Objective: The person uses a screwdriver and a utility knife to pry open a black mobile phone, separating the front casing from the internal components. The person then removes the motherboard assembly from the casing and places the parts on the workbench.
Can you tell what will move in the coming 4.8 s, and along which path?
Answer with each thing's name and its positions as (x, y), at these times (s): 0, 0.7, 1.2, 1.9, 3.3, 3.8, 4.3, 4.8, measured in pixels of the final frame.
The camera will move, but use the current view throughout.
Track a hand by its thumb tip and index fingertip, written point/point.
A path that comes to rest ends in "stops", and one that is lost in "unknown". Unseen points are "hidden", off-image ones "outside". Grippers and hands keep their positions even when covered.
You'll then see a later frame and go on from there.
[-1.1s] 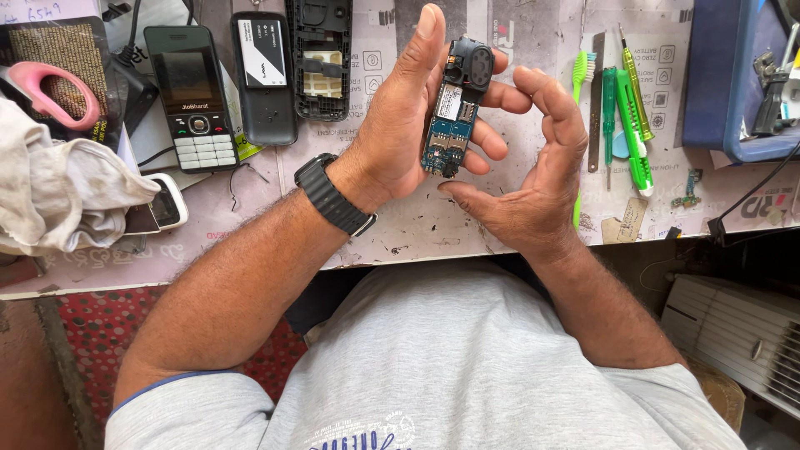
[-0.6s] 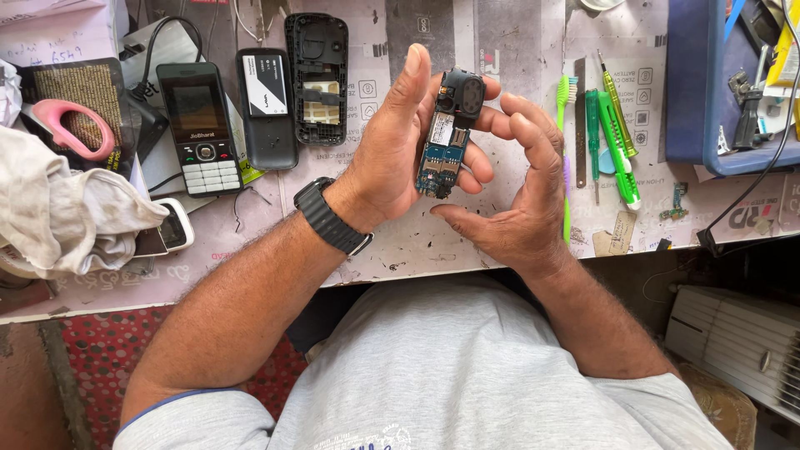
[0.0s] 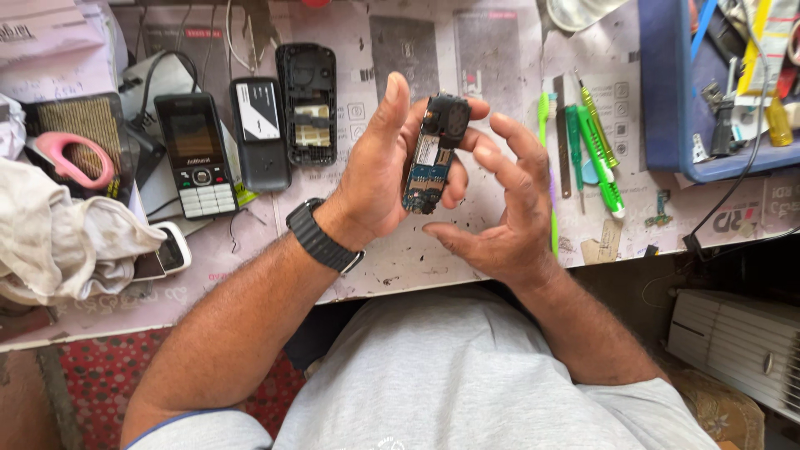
phone motherboard assembly with screen: (435, 154) (430, 149) (444, 142) (462, 136) (456, 122) (459, 125) (457, 132) (457, 134)
left hand: (386, 86)/(480, 111) (411, 102)/(477, 101) (439, 109)/(466, 109) (431, 112)/(458, 102) (426, 105)/(451, 89) (426, 111)/(452, 91) (425, 121)/(449, 98) (429, 120)/(452, 99)
right hand: (423, 231)/(483, 151) (446, 221)/(491, 169) (447, 218)/(489, 170) (488, 177)/(506, 157) (534, 154)/(534, 144) (475, 181)/(496, 150) (482, 181)/(500, 158) (478, 184)/(491, 154)

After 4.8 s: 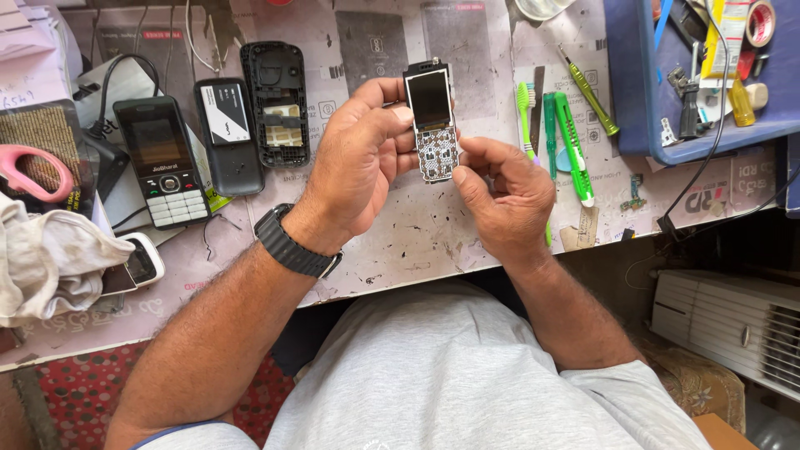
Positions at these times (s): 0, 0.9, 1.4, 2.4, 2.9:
left hand: (401, 111)/(424, 89) (407, 111)/(424, 90) (423, 130)/(429, 96) (432, 135)/(436, 99) (433, 133)/(436, 97)
right hand: (456, 174)/(466, 143) (455, 174)/(466, 144) (451, 184)/(474, 149) (442, 189)/(472, 164) (439, 191)/(471, 161)

